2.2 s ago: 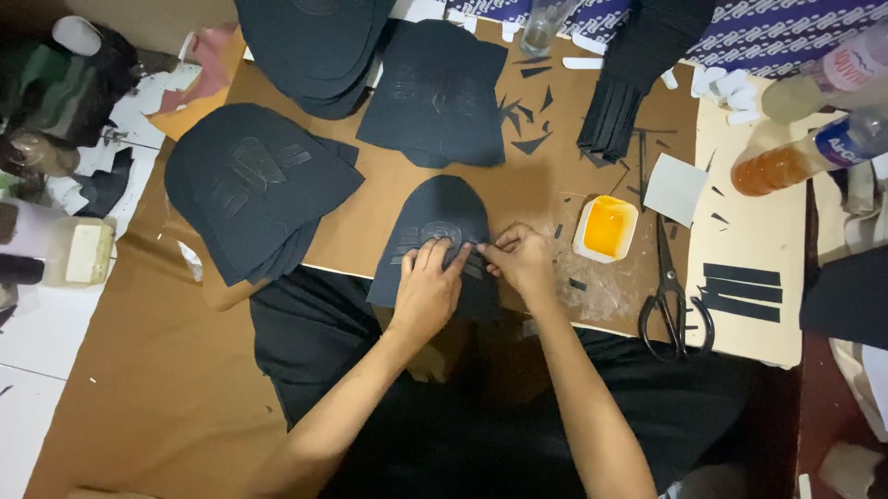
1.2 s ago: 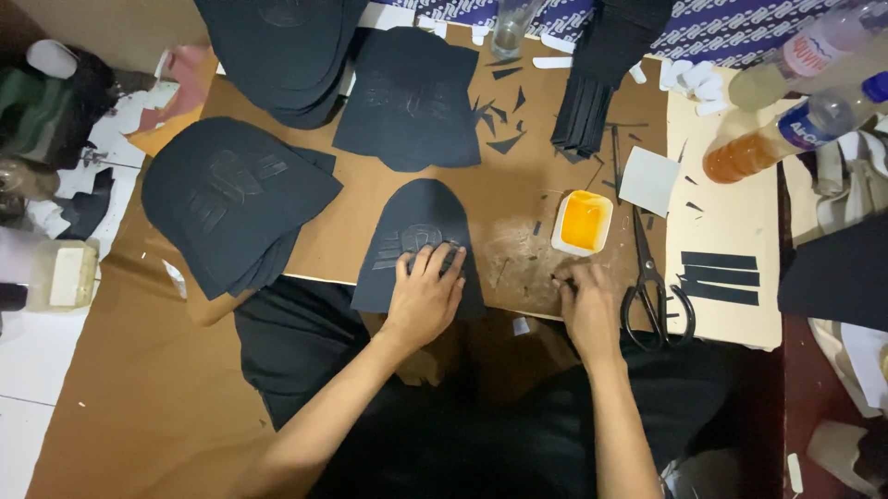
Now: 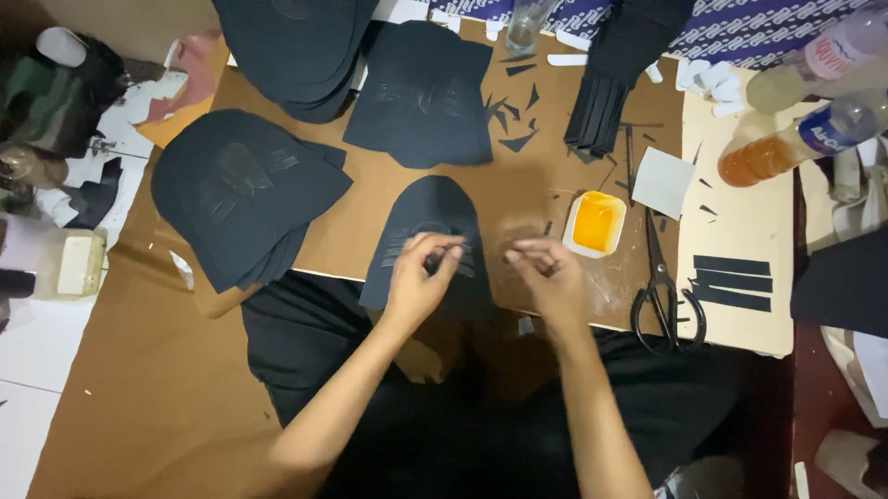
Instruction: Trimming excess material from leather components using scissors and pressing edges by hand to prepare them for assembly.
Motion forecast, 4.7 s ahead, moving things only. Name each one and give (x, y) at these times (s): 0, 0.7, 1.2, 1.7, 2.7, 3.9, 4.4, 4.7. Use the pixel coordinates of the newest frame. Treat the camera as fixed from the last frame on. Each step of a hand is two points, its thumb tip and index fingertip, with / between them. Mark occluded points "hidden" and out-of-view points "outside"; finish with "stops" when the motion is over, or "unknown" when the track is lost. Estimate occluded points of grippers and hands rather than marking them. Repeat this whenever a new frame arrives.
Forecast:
small black leather tab: (511, 254) (468, 240) stops
right hand: (507, 255)/(516, 243) (475, 246)/(477, 236) (475, 242)/(487, 233) (473, 243)/(483, 237) (475, 240)/(480, 231) (474, 241)/(479, 225) (475, 233)/(487, 229) (469, 232)/(487, 230)

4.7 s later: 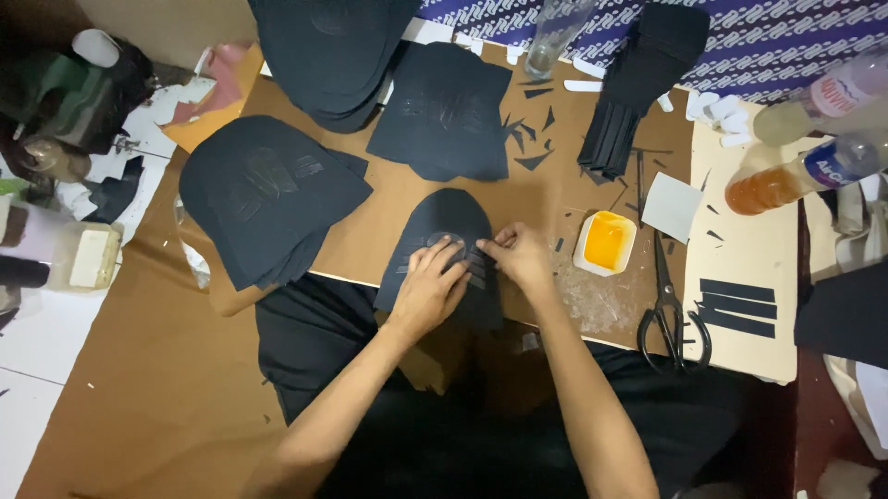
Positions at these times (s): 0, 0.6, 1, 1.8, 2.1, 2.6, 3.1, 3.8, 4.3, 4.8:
left hand: (469, 277)/(470, 265) (452, 273)/(464, 255) (439, 274)/(451, 252) (413, 272)/(413, 235) (435, 277)/(425, 243) (421, 273)/(421, 239) (331, 284)/(317, 244) (317, 312)/(306, 283) (386, 275)/(373, 242) (434, 256)/(411, 242)
right hand: (483, 244)/(500, 244) (497, 226)/(511, 232) (489, 257)/(492, 239) (489, 276)/(501, 226) (493, 245)/(522, 204) (412, 244)/(448, 187) (406, 200)/(450, 127) (413, 190)/(462, 96) (449, 221)/(474, 192) (536, 300)/(544, 281)

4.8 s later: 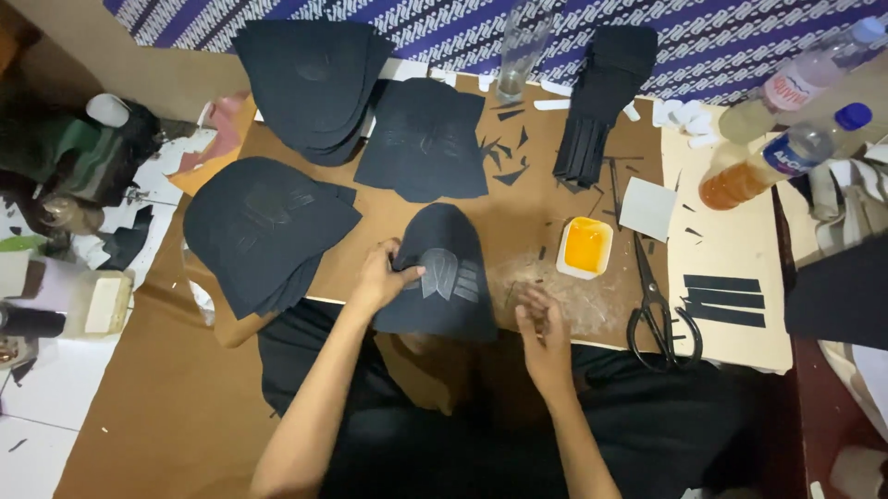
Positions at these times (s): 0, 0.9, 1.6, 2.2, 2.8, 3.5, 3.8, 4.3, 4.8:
black leather shoe upper panel: (438, 276) (475, 339) (485, 352) (482, 360) (407, 296) (262, 234) stops
black leather shoe upper panel: (422, 141) (422, 141) (422, 141) (422, 141) (422, 141) (422, 141) (427, 146) (431, 108) (472, 230)
left hand: (425, 273)/(402, 261) (437, 322)/(441, 332) (462, 365)/(462, 344) (461, 390)/(462, 320) (385, 318)/(363, 275) (361, 193)/(359, 191) (397, 171)/(353, 147) (404, 135)/(383, 112) (404, 259)/(381, 246)
right hand: (521, 304)/(528, 286) (516, 335)/(512, 325) (507, 378)/(508, 352) (503, 391)/(509, 340) (512, 359)/(517, 310) (555, 373)/(558, 359) (576, 384)/(569, 378) (684, 347)/(680, 349) (685, 282)/(700, 270)

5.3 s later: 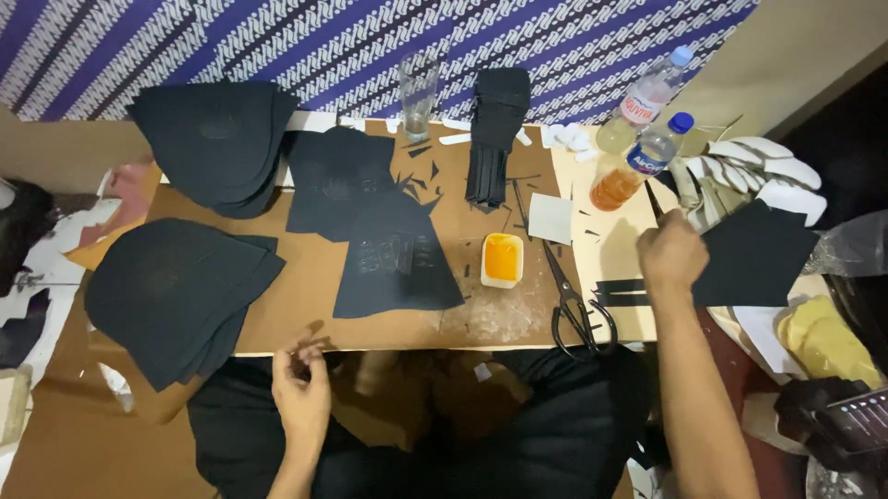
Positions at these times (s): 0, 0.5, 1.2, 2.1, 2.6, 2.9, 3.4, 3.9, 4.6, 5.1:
large black scissors: (570, 297) (570, 297) (570, 300) (521, 361) (509, 364) (518, 358) (470, 405) (452, 398) stops
black leather strip: (656, 211) (480, 325) (457, 293) (460, 338) (442, 351) (455, 333) (424, 283) (435, 297) (441, 303) (442, 306)
left hand: (312, 352)/(307, 340) (470, 344)/(467, 337) (454, 296)/(454, 293) (462, 349)/(464, 342) (432, 304)/(445, 316) (452, 371)/(460, 338) (425, 321)/(431, 285) (435, 334)/(441, 297) (442, 343)/(452, 307) (444, 347)/(452, 310)
right hand: (660, 235)/(662, 229) (517, 338)/(509, 320) (580, 343)/(597, 323) (516, 373)/(505, 381) (452, 390)/(483, 382) (463, 367)/(495, 368) (456, 430)/(451, 414) (440, 432)/(437, 427) (444, 432)/(436, 425) (449, 430)/(434, 431)

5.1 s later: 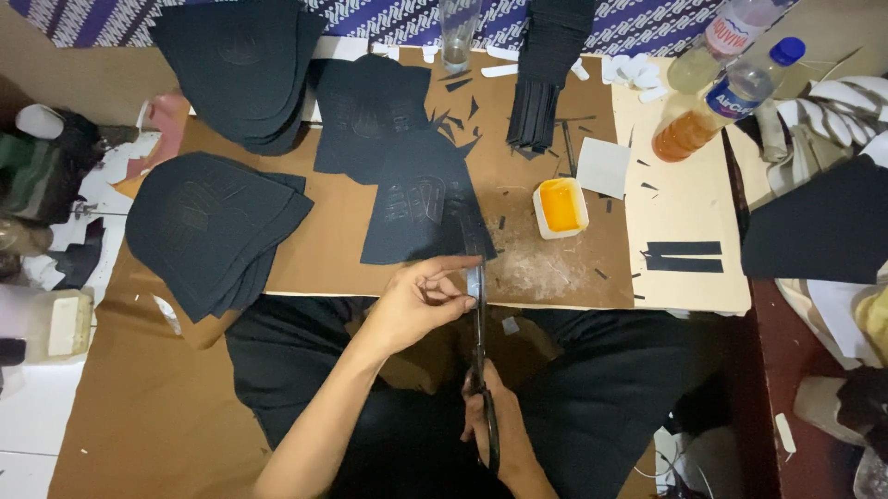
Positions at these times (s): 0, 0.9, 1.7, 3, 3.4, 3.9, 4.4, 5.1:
large black scissors: (480, 353) (480, 356) (481, 355) (487, 350) (489, 349) (505, 345) (510, 338) (512, 322)
black leather strip: (472, 259) (473, 259) (474, 260) (483, 275) (485, 274) (504, 285) (510, 283) (513, 285)
left hand: (472, 303)/(483, 264) (473, 303)/(484, 263) (473, 303)/(483, 261) (481, 300)/(488, 257) (483, 298)/(490, 255) (503, 288)/(510, 244) (507, 285)/(514, 243) (510, 276)/(516, 234)
right hand: (471, 387)/(456, 383) (465, 386)/(459, 396) (471, 390)/(458, 393) (472, 384)/(464, 397) (470, 382)/(469, 393) (488, 377)/(481, 388) (492, 361)/(488, 377) (498, 348)/(488, 353)

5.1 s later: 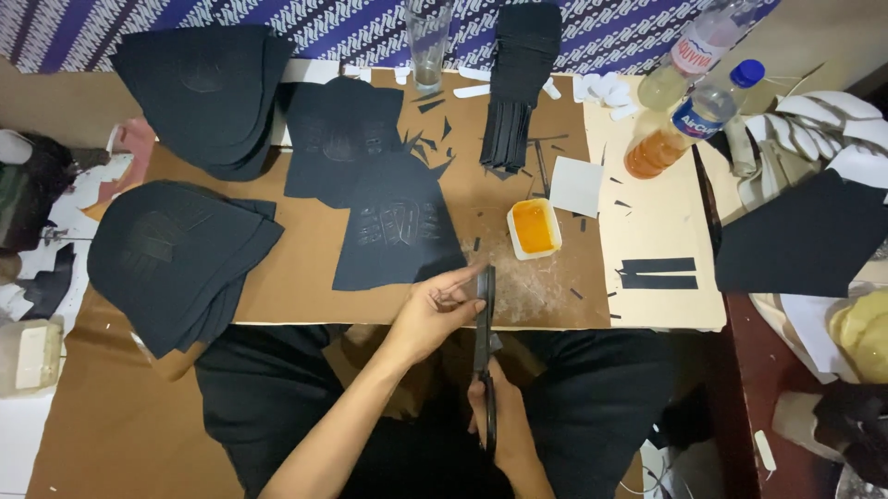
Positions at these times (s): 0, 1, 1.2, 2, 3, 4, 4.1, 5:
large black scissors: (486, 349) (488, 320) (501, 324) (534, 308) (467, 363) (477, 357) (472, 357) (501, 309)
black leather strip: (484, 313) (476, 272) (462, 266) (437, 325) (417, 292) (415, 287) (411, 287) (428, 317)
left hand: (481, 304)/(486, 261) (479, 261)/(476, 230) (458, 255)/(445, 213) (442, 340)/(448, 335) (437, 296)/(435, 305) (410, 289)/(430, 299) (410, 290)/(417, 274) (423, 320)/(431, 321)
right hand: (470, 379)/(463, 381) (470, 320)/(472, 331) (484, 323)/(482, 331) (471, 321)/(494, 320) (459, 392)/(468, 406) (470, 385)/(483, 398) (470, 394)/(474, 395) (461, 313)/(482, 317)

